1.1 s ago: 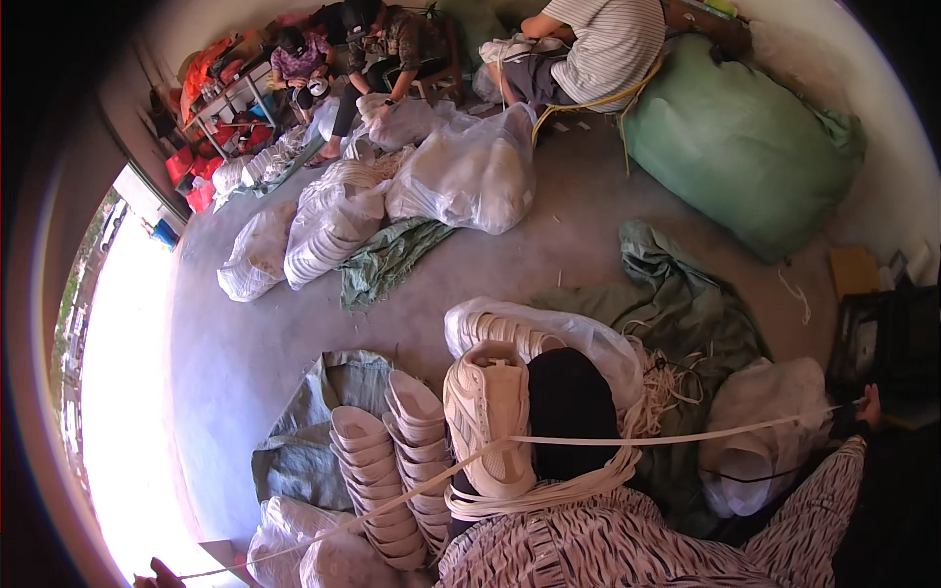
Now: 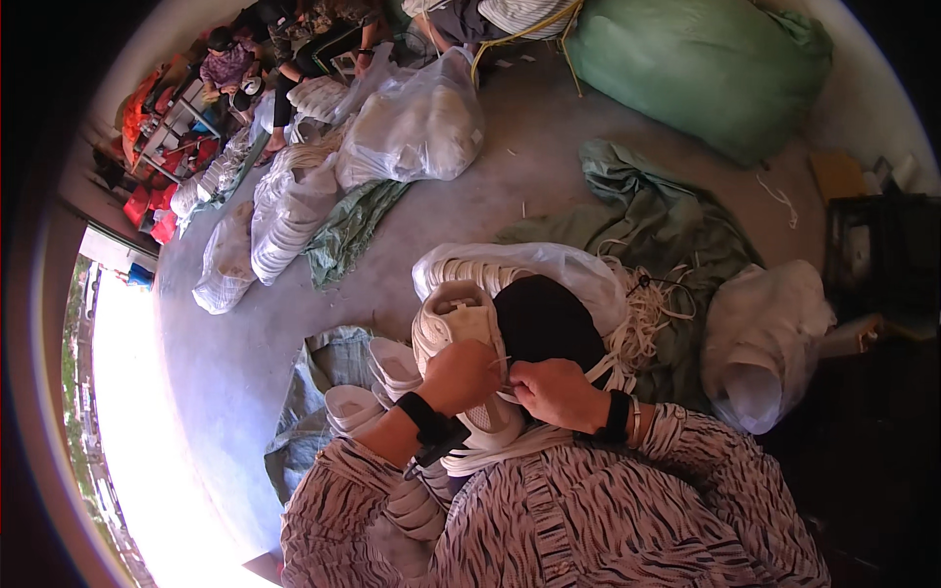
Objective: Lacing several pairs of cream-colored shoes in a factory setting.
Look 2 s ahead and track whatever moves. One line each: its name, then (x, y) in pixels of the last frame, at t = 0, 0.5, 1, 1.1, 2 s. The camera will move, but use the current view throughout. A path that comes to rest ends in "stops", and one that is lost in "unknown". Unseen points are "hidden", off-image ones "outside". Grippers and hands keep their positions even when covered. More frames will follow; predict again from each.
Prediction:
cream flat shoelace: (504, 381) (510, 403) (508, 394) (505, 393) (501, 360)

